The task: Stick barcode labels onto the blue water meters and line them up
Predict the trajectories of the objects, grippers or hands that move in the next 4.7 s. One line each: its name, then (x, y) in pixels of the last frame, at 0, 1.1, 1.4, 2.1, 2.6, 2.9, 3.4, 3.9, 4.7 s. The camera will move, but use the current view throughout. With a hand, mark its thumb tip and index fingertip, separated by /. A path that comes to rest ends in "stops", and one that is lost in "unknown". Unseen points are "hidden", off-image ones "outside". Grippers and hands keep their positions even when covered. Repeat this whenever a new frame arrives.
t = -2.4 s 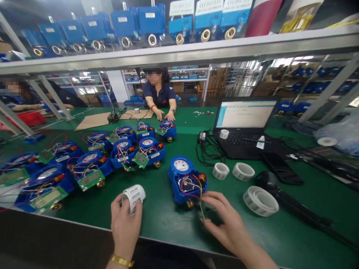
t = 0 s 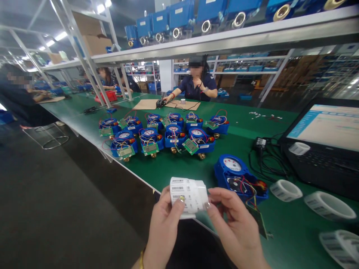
thick roll of barcode labels: (188, 197) (186, 196) (186, 194) (185, 201) (186, 204) (189, 204) (185, 198) (226, 206) (224, 203)
left hand: (183, 198)/(187, 191) (180, 198)/(184, 189) (178, 195)/(180, 186) (181, 197)/(186, 190) (185, 201)/(189, 196) (186, 199)/(186, 197) (183, 194)/(183, 186) (219, 208)/(226, 222) (221, 205)/(226, 217)
right hand: (210, 202)/(209, 194) (200, 205)/(206, 192) (205, 204)/(210, 190) (206, 204)/(200, 198) (207, 203)/(201, 203) (208, 212)/(200, 209) (227, 213)/(224, 216) (270, 212)/(265, 212) (268, 200)/(264, 199)

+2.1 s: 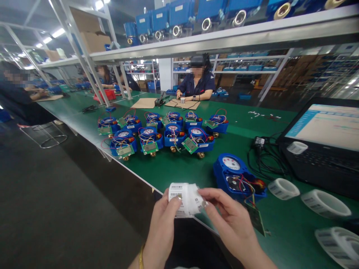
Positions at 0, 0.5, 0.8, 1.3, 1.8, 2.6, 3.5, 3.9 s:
thick roll of barcode labels: (185, 200) (186, 202) (188, 202) (184, 197) (225, 204) (223, 202) stops
left hand: (180, 196)/(185, 189) (185, 199)/(188, 194) (186, 198)/(186, 195) (183, 193)/(182, 185) (218, 206)/(224, 219) (220, 203)/(225, 215) (217, 204)/(222, 217) (213, 207)/(224, 220)
right hand: (205, 202)/(199, 196) (206, 202)/(200, 202) (208, 210)/(200, 207) (226, 211)/(223, 214) (268, 210)/(263, 210) (266, 198)/(263, 198) (266, 197)/(261, 195) (259, 194)/(257, 195)

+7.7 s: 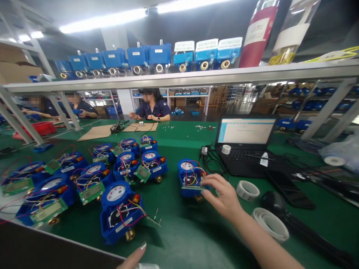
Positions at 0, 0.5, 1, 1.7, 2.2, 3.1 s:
blue water meter with circuit board: (191, 178) (198, 171) (198, 168) (198, 170) (202, 172) (204, 175)
right hand: (204, 188)/(202, 185) (211, 170)/(213, 184) (212, 168)/(213, 184) (200, 192)/(202, 185) (210, 190)/(202, 175) (205, 195)/(202, 183)

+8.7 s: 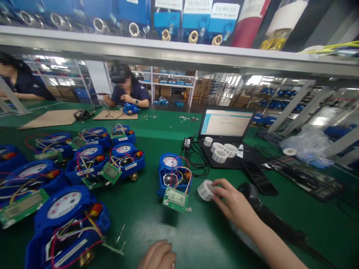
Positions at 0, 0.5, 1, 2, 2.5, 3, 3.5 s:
small roll of barcode labels: (206, 191) outside outside outside outside outside outside
right hand: (214, 197)/(211, 200) outside outside outside outside outside outside

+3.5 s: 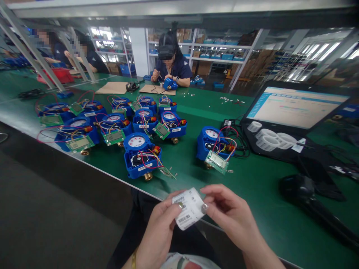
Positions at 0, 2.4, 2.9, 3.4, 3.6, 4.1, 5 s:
small roll of barcode labels: (189, 208) (292, 146) (299, 144) stops
right hand: (203, 203)/(201, 195) (298, 148)/(309, 133) (283, 155)/(275, 160) (233, 158)/(228, 161) (228, 156)/(224, 158) (226, 154)/(223, 155) (227, 153)/(222, 155)

